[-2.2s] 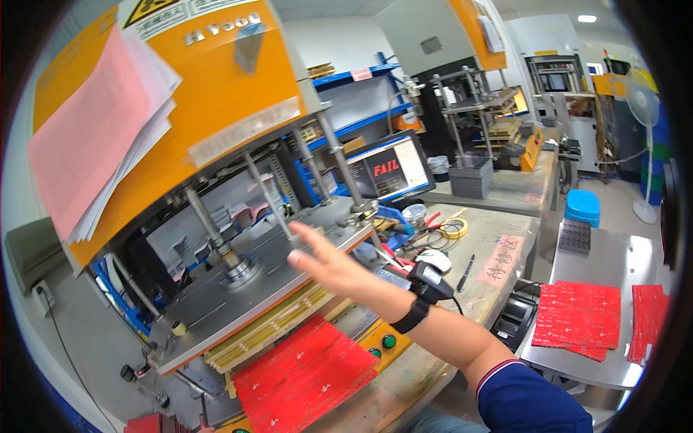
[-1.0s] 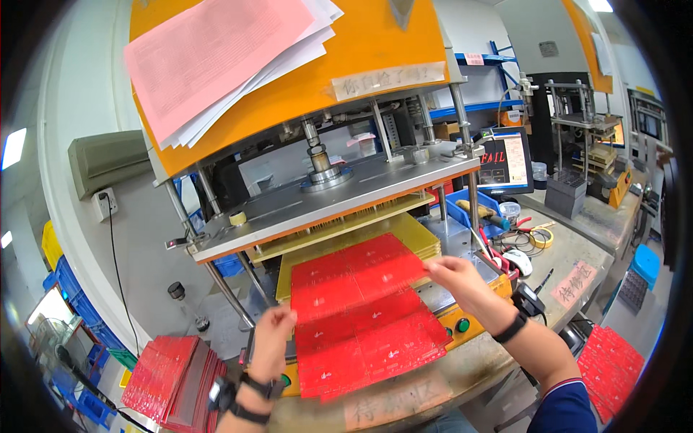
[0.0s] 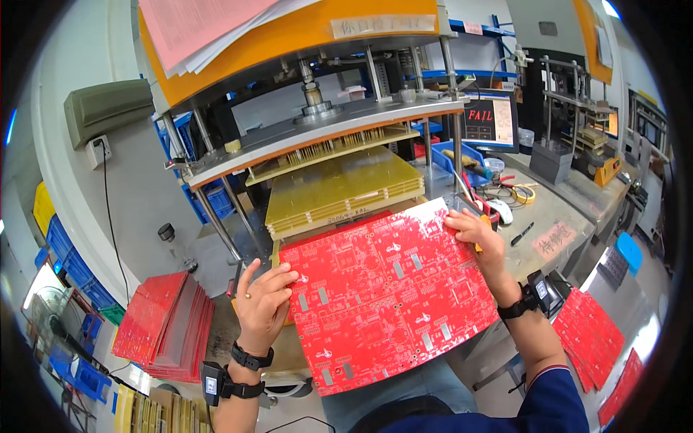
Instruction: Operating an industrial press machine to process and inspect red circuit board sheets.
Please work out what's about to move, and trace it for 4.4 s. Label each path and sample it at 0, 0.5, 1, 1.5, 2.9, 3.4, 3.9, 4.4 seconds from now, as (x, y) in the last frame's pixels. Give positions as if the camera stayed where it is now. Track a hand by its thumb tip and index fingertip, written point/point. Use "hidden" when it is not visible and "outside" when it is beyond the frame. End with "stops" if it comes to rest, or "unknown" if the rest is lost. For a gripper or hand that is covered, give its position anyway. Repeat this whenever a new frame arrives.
red circuit board sheet: (387, 297) (383, 301) (401, 317) (440, 311) (491, 329) (422, 305) (404, 300) (398, 302)
black marker pen: (522, 234) (522, 234) (522, 234) (511, 233) hidden (552, 215) (443, 313) (439, 274)
left hand: (289, 290)/(287, 295) (287, 294)/(288, 299) (327, 366)/(318, 334) (376, 354)/(379, 340) (416, 349)/(430, 349) (376, 350)/(383, 339) (368, 346)/(372, 338) (366, 347)/(370, 339)
right hand: (459, 238)/(462, 237) (460, 240)/(463, 239) (513, 246)/(510, 246) (515, 241)/(513, 236) (488, 339)/(475, 321) (547, 233)/(540, 221) (425, 320)/(415, 306) (419, 278)/(427, 273)

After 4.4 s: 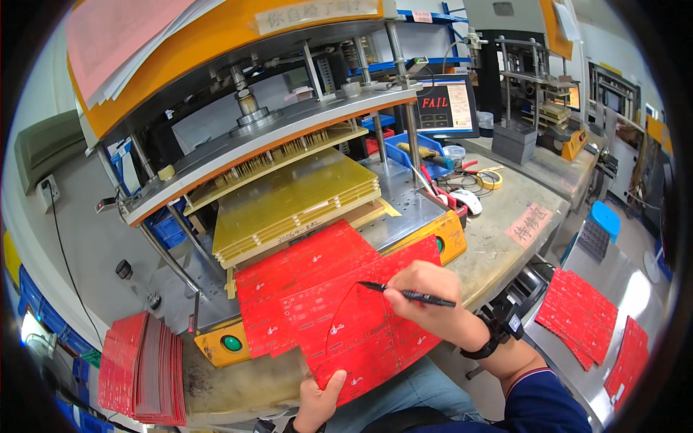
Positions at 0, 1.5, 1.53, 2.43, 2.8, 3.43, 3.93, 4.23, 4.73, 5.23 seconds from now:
red circuit board sheet: (366, 323) (417, 364) (417, 365) (416, 366) (414, 369) (434, 369) (431, 358) (422, 333) (443, 322) (583, 311)
black marker pen: (407, 294) (459, 384) (451, 388) (432, 387) (443, 348) (410, 367) (476, 240) (507, 211) (500, 217) (500, 217)
left hand: (341, 374)/(344, 363) (354, 393)/(373, 375) (354, 393)/(374, 375) (355, 390)/(373, 375) (357, 387)/(371, 377) (376, 391)/(371, 386) (364, 389)/(373, 376) (355, 396)/(354, 374) (391, 392)/(396, 376) (396, 389)/(409, 382)
right hand: (384, 302)/(392, 296) (447, 393)/(453, 389) (441, 399)/(445, 395) (421, 393)/(432, 387) (452, 356)/(445, 345) (421, 383)/(408, 371) (495, 252)/(483, 243) (509, 217)/(514, 206) (515, 326)/(503, 317) (615, 318)/(616, 317)

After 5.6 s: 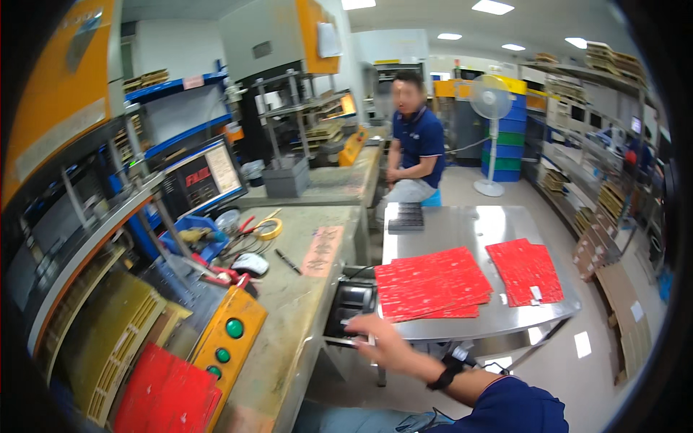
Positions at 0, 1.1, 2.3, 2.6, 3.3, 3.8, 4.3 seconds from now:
left hand: outside outside outside outside outside/(248, 431) outside outside
right hand: (359, 341)/(356, 327) (287, 402)/(289, 397) (276, 421)/(267, 401) (270, 429)/(251, 393) (267, 427)/(249, 393) (268, 428)/(253, 398) (272, 427)/(257, 398)

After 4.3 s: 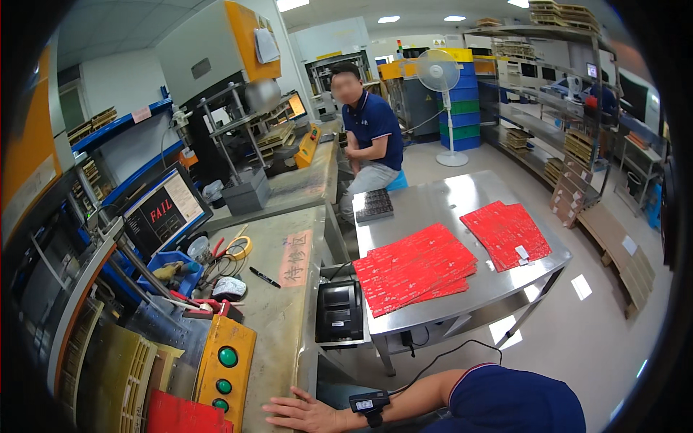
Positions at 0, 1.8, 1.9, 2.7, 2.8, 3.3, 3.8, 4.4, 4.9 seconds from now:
red circuit board sheet: (186, 417) outside outside outside outside outside outside stops
right hand: outside/(269, 420) outside outside outside/(250, 428) (270, 416)/(251, 402) (279, 411)/(264, 403) (286, 413)/(269, 403) (288, 412)/(271, 404) (284, 416)/(267, 410)

